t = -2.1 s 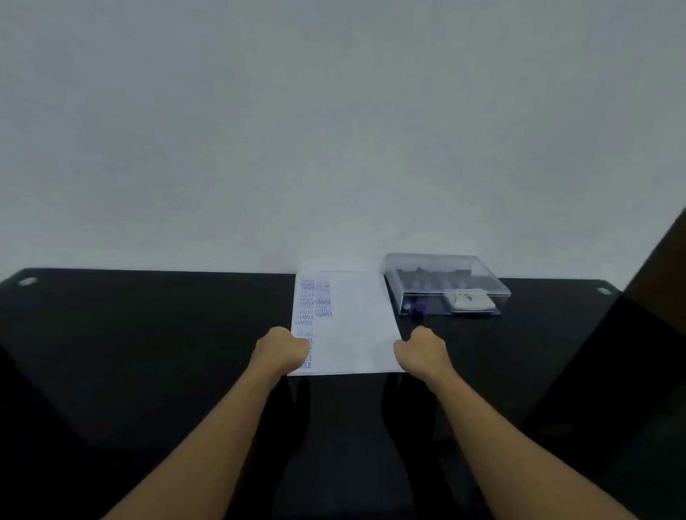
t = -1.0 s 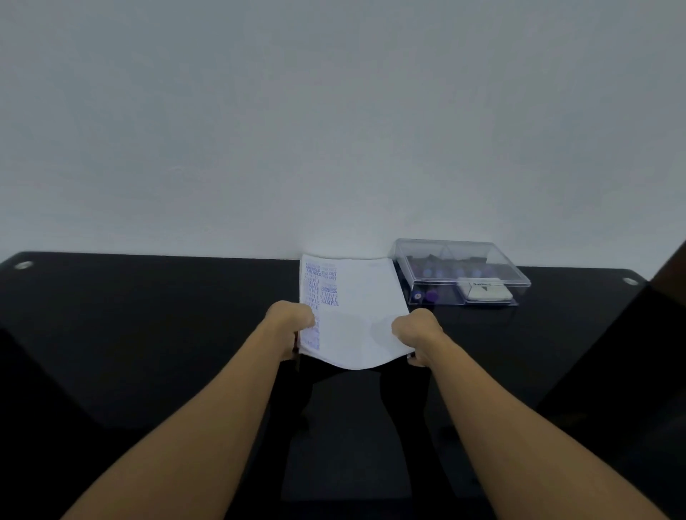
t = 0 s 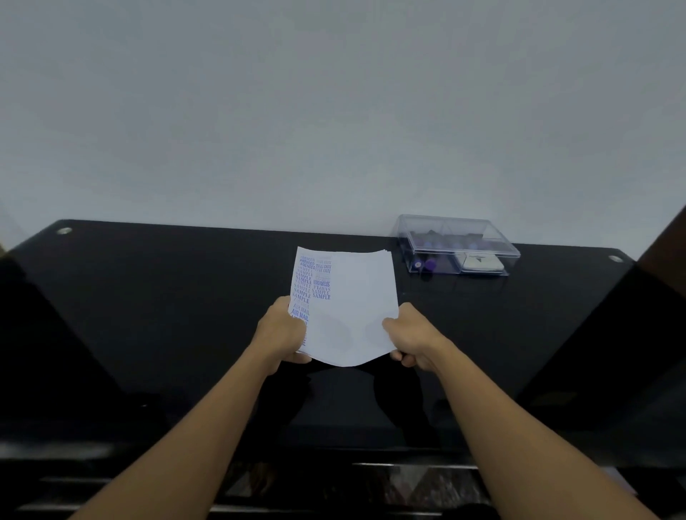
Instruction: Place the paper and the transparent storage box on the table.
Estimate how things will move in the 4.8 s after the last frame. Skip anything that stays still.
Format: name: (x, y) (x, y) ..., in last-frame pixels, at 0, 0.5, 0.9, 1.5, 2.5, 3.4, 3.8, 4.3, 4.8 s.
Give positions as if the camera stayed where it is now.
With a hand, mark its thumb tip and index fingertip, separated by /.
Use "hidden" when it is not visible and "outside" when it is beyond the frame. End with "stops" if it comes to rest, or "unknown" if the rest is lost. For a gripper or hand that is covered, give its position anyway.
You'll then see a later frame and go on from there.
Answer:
stack of white paper with blue stamp marks: (345, 306) (335, 333) (339, 340) (338, 345) (324, 341) stops
transparent storage box: (456, 252) (456, 252) (456, 252) (456, 252) (456, 252) (453, 251) (451, 252) (463, 272) (478, 317)
clear plastic box lid: (456, 235) (456, 235) (456, 235) (456, 235) (456, 235) (453, 234) (452, 235) (464, 255) (478, 298)
left hand: (295, 323)/(314, 310) (271, 373)/(281, 358) (269, 387)/(273, 380) (271, 380)/(269, 381) (350, 288)/(339, 269) (427, 237)/(423, 235) (424, 239)/(421, 238) (433, 257)/(424, 249) (440, 302)/(430, 290)
right hand: (394, 328)/(386, 326) (393, 379)/(384, 380) (390, 385)/(405, 370) (392, 394)/(407, 384) (399, 315)/(401, 309) (482, 236)/(493, 235) (482, 239)/(494, 238) (498, 260)/(509, 259) (521, 305)/(534, 296)

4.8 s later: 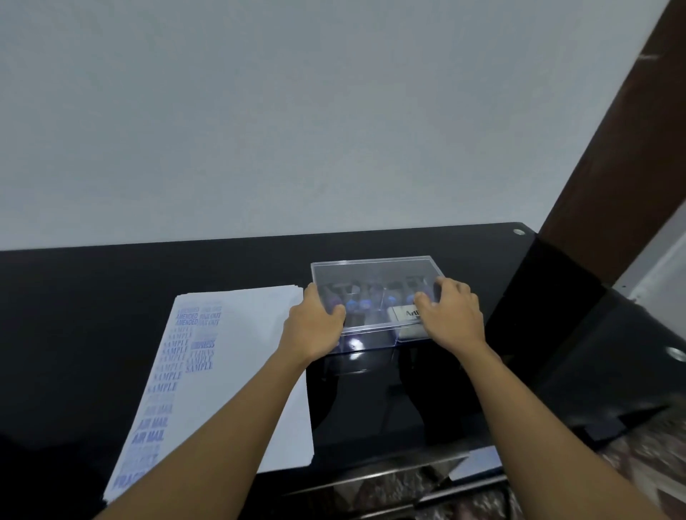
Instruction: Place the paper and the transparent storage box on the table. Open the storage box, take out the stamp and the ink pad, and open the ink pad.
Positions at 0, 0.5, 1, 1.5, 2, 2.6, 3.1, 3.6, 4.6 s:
transparent storage box: (382, 311) (389, 354) (394, 372) (396, 377) (398, 369) stops
clear plastic box lid: (381, 291) (388, 334) (392, 355) (394, 356) (400, 357) (350, 255) (267, 277) (139, 290) (78, 334)
left hand: (339, 301)/(331, 289) (340, 349)/(329, 328) (342, 375)/(331, 349) (338, 371)/(322, 359) (337, 361)/(339, 370) (234, 237)/(248, 236) (144, 295)/(145, 275) (15, 315)/(7, 293) outside
right hand: (422, 292)/(436, 280) (435, 335)/(453, 315) (444, 356)/(461, 336) (451, 350)/(469, 330) (465, 337)/(465, 347) (460, 243)/(446, 249) (364, 287)/(370, 268) (243, 297)/(230, 290) (165, 329)/(153, 328)

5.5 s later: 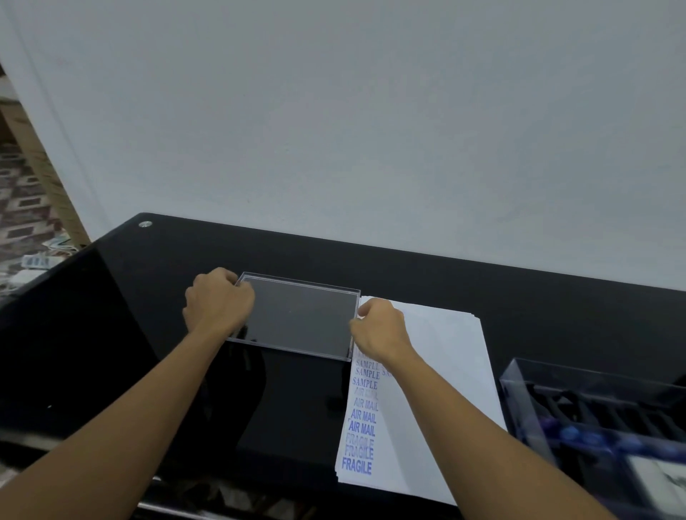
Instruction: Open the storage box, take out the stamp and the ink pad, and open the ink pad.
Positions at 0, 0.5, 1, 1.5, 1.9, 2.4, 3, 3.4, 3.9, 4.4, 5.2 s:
white Artline ink pad: (662, 485) (662, 485) (662, 485) (662, 485) (662, 485) (683, 494) outside outside (485, 360) (327, 366) (308, 379)
left hand: (241, 283)/(236, 278) (417, 307)/(417, 313) (652, 396)/(658, 412) (685, 495)/(671, 472) (677, 496)/(659, 472) (679, 493)/(659, 467) outside/(660, 486) outside/(656, 379) (486, 408)/(463, 334) (311, 390)/(307, 343) (292, 391)/(293, 355)
right hand: (363, 323)/(361, 331) (492, 336)/(481, 345) outside outside outside outside outside outside (530, 360)/(518, 342) (353, 376)/(354, 353) (326, 400)/(332, 368)

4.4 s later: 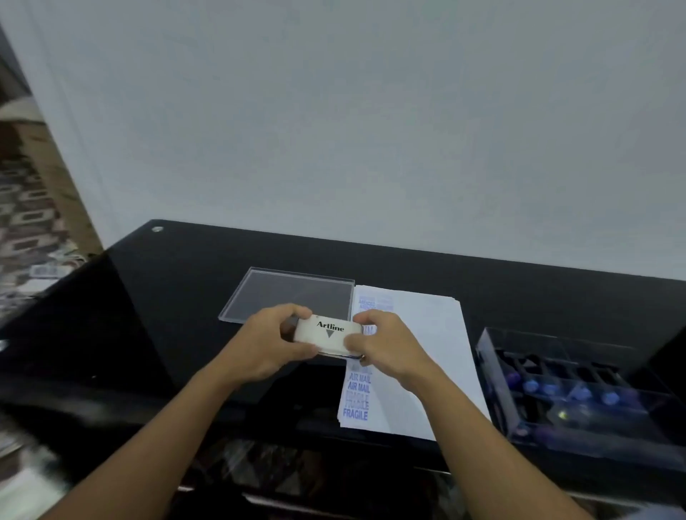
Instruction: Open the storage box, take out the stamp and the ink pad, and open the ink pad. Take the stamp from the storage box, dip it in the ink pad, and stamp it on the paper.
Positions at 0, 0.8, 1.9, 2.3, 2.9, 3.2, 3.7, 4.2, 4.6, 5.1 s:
white Artline ink pad: (328, 336) (312, 348) stops
rubber stamp with purple handle: (547, 432) (547, 432) (547, 432) (547, 432) (547, 432) (547, 432) (547, 432) (548, 432) (545, 422) (528, 354)
left hand: (315, 352)/(311, 316) (299, 357)/(298, 330) (294, 296)/(290, 324) (291, 299)/(292, 313) (367, 283)/(369, 282) (435, 293)/(435, 290) (518, 365)/(509, 346) (522, 388)/(513, 353) (518, 379)/(504, 350) (436, 337)/(428, 316)
right hand: (349, 341)/(350, 324) (328, 362)/(332, 339) (348, 318)/(348, 326) (352, 322)/(354, 329) (407, 309)/(397, 316) (482, 322)/(473, 334) (545, 377)/(538, 389) (540, 411)/(532, 425) (539, 403)/(541, 410) (522, 350)/(525, 348)

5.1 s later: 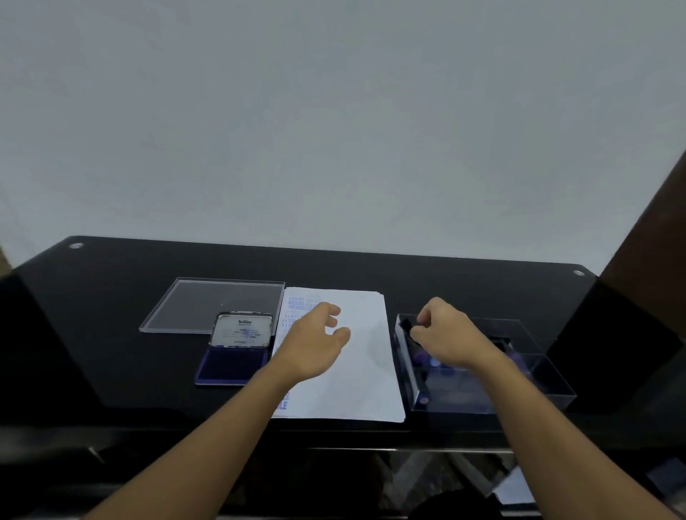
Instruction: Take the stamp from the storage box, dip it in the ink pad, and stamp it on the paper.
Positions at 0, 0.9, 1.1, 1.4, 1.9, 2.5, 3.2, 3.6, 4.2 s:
rubber stamp with purple handle: (420, 330) (262, 318) (249, 325) (228, 333) (210, 344) stops
left hand: (344, 323)/(340, 307) (197, 325)/(205, 320) (189, 336)/(196, 328) (184, 352)/(185, 329) (186, 355)/(182, 329) (186, 356)/(184, 330) stops
right hand: (417, 327)/(420, 325) (257, 322)/(262, 319) (246, 325)/(250, 326) (223, 338)/(228, 340) (206, 345)/(214, 343) stops

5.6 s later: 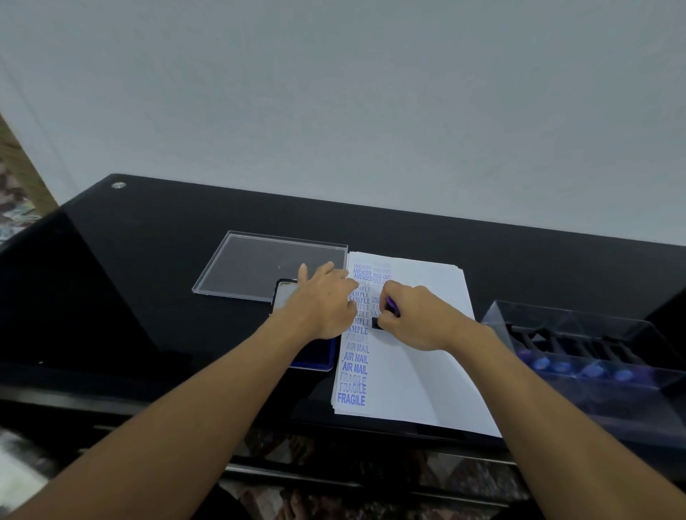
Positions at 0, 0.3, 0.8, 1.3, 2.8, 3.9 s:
rubber stamp with purple handle: (387, 313) (383, 313) (381, 313) (381, 312) (403, 293) (392, 274)
left hand: (350, 299)/(355, 284) (351, 302)/(352, 290) (352, 303)/(351, 294) (352, 304)/(352, 292) (353, 291)/(357, 269) (316, 282)/(320, 258)
right hand: (376, 312)/(387, 313) (371, 314)/(384, 313) (369, 312)/(383, 310) (367, 313)/(381, 309) (395, 287)/(407, 292) (387, 274)/(385, 272)

